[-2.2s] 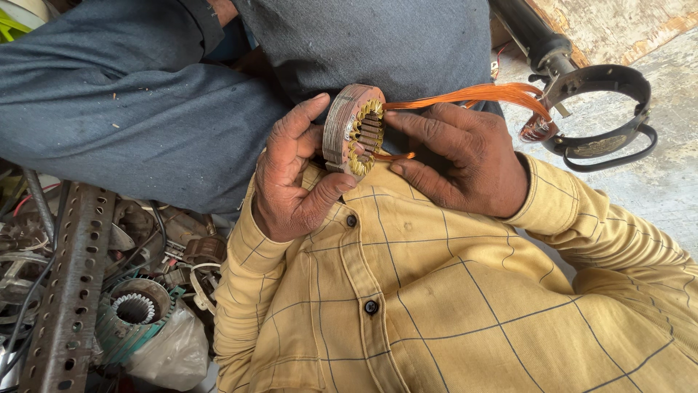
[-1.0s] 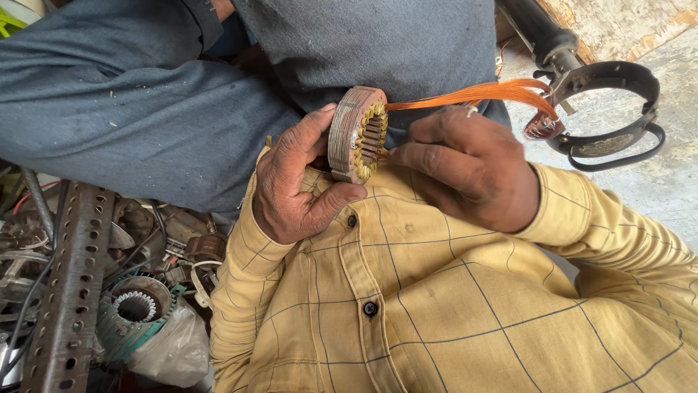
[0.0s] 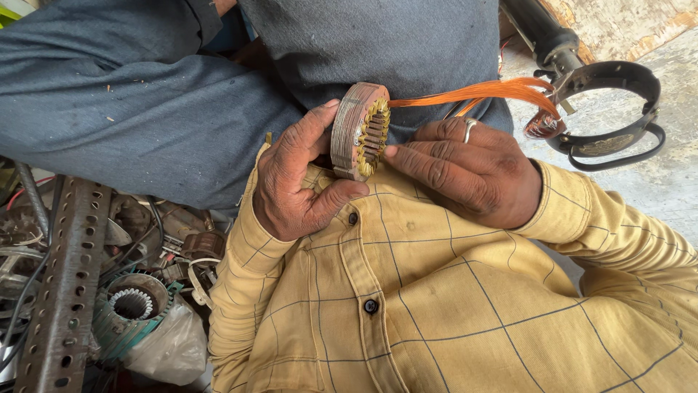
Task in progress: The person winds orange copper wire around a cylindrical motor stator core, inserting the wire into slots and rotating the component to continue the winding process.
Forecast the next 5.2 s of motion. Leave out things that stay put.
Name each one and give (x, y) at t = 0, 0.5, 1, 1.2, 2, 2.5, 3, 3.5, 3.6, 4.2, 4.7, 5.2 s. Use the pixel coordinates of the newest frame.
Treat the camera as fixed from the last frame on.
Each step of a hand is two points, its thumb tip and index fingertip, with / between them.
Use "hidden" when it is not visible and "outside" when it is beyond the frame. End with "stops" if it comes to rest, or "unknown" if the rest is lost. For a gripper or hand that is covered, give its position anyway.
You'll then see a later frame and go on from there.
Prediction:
orange copper wire coil: (487, 91) (488, 92) (501, 88) (504, 90) (489, 95) (490, 85) (492, 80) (449, 103) (451, 104) (484, 85) (500, 81) (490, 88)
right hand: (413, 177)/(390, 151) (414, 183)/(387, 162) (422, 186)/(389, 161) (425, 194)/(393, 164) (407, 178)/(391, 151) (397, 165)/(401, 145) (395, 171)/(410, 154) (396, 179)/(382, 156) (393, 173)/(383, 155) (393, 169)/(398, 151) (385, 172)/(397, 153) (397, 170)/(395, 146)

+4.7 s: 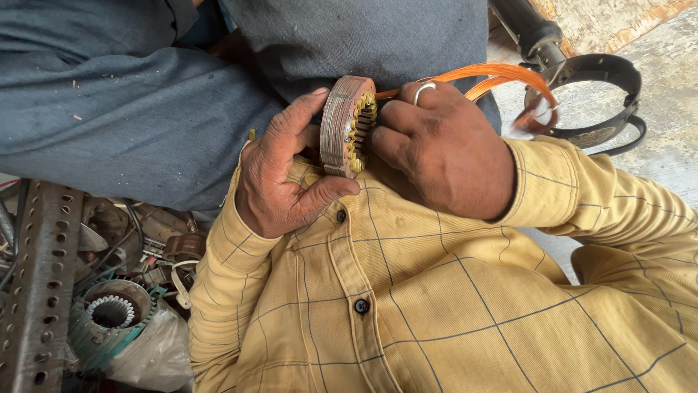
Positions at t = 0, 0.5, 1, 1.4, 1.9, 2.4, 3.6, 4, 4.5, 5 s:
cylindrical motor stator core: (349, 127) (351, 129) (350, 127) (350, 128) (349, 126) (348, 116) (362, 101) (379, 17) outside outside
orange copper wire coil: (483, 72) (474, 79) (476, 79) (476, 74) (472, 73) (476, 78) outside outside (375, 58) (370, 65)
left hand: (358, 196)/(314, 96) (360, 198)/(317, 96) (358, 193)/(304, 94) (361, 193)/(314, 93) (356, 188)/(328, 98) (348, 167)/(293, 75) (392, 171)/(306, 92) (346, 94)/(317, 45) (342, 52)/(344, 36) (337, 55)/(336, 45)
right hand: (371, 168)/(383, 148) (383, 166)/(380, 142) (393, 167)/(385, 151) (397, 162)/(373, 151) (393, 165)/(381, 151) (389, 164)/(376, 133) (441, 113)/(434, 69) (405, 63)/outside (430, 27)/outside (385, 75)/(384, 44)

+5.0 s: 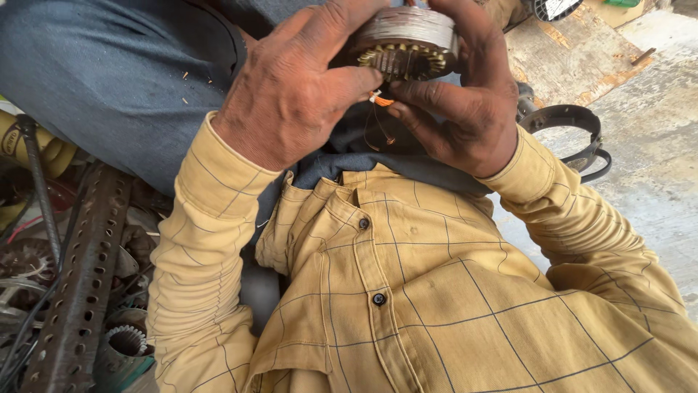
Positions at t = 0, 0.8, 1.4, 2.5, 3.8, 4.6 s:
cylindrical motor stator core: (404, 46) (412, 25) (418, 31) (412, 34) (421, 38) (411, 48)
orange copper wire coil: (383, 100) (389, 69) (391, 79) (380, 79) (391, 83) (385, 77)
left hand: (358, 91)/(358, 84) (361, 53)/(343, 59) (369, 72)/(368, 61) (382, 106)/(356, 100) (373, 75)/(371, 69) (364, 42)/(351, 10)
right hand: (394, 110)/(395, 86) (403, 83)/(410, 68) (402, 92)/(412, 77) (400, 99)/(415, 76) (396, 93)/(416, 81) (414, 80)/(436, 31)

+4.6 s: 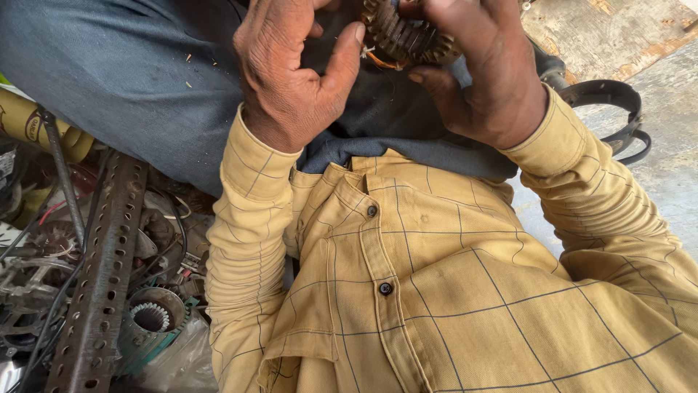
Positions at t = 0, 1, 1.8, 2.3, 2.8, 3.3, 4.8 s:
cylindrical motor stator core: (409, 27) (416, 16) (418, 16) (399, 34) (356, 107) (353, 153) (363, 81)
orange copper wire coil: (382, 61) (395, 57) (394, 60) outside outside (531, 69) (481, 40)
left hand: (358, 24)/outside (365, 60)/(380, 42) (378, 54)/(380, 48) (406, 85)/(358, 3) (384, 118)/(335, 40) (372, 185)/(336, 84) (380, 129)/(354, 24)
right hand: (417, 62)/(433, 6) (420, 56)/outside (418, 63)/outside (403, 76)/outside (399, 124)/(396, 42) (394, 120)/(392, 98) (421, 104)/(422, 70)

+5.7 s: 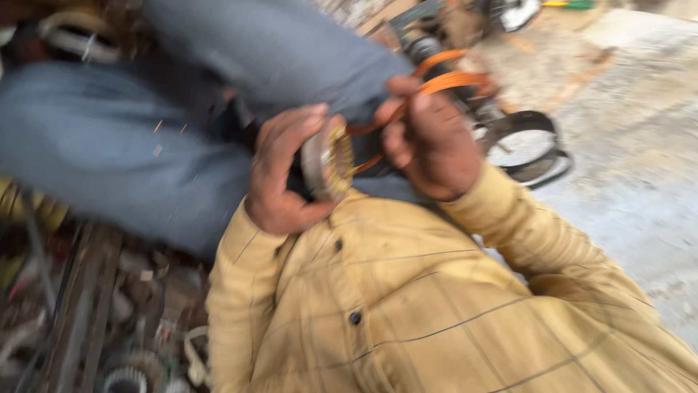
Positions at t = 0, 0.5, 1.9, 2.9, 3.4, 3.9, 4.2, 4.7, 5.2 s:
cylindrical motor stator core: (328, 159) (329, 177) (327, 171) (327, 171) (327, 175) (326, 177) (324, 176) stops
orange copper wire coil: (431, 87) (433, 89) (403, 98) (423, 139) (412, 156) (411, 157) (412, 156) (407, 158) (399, 159)
left hand: (343, 189)/(313, 124) (347, 205)/(312, 132) (322, 170)/(329, 156) (326, 174)/(325, 160) (330, 183)/(322, 170) (322, 181)/(318, 169) (324, 178)/(319, 171) (319, 179)/(317, 171) (318, 182)/(312, 169)
right hand: (423, 98)/(396, 85) (378, 156)/(348, 133) (372, 173)/(381, 186) (359, 195)/(359, 174) (358, 201)/(356, 182) (356, 192)/(356, 179) (355, 196)/(356, 181) (358, 195)/(354, 181) (351, 194)/(351, 179)

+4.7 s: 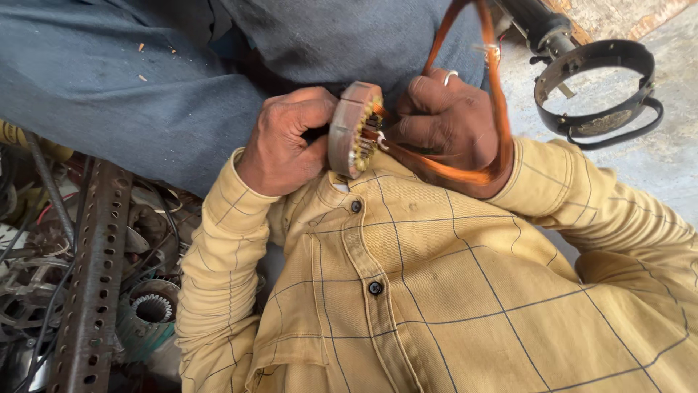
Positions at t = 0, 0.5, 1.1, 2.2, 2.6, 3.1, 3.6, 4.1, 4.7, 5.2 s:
cylindrical motor stator core: (356, 130) (351, 129) (363, 125) (356, 127) (360, 117) (361, 121) (362, 122) (365, 124) (366, 120) (358, 123)
orange copper wire coil: (464, 115) (453, 116) (463, 108) (462, 108) (480, 103) (477, 115) (488, 115) (487, 122) (478, 127) (467, 106)
left hand: (349, 133)/(348, 124) (349, 137)/(342, 120) (359, 140)/(342, 132) (355, 145)/(352, 132) (345, 135)/(348, 125) (348, 130)/(347, 124) (350, 137)/(357, 127) (345, 132)/(350, 123) (339, 129)/(345, 124) (334, 130)/(338, 123)
right hand: (395, 156)/(393, 138) (387, 154)/(388, 136) (394, 155)/(395, 132) (422, 135)/(387, 126) (422, 123)/(389, 98) (415, 140)/(387, 135) (413, 147)/(388, 135) (405, 144)/(385, 138) (397, 134)/(384, 132) (413, 141)/(391, 135)

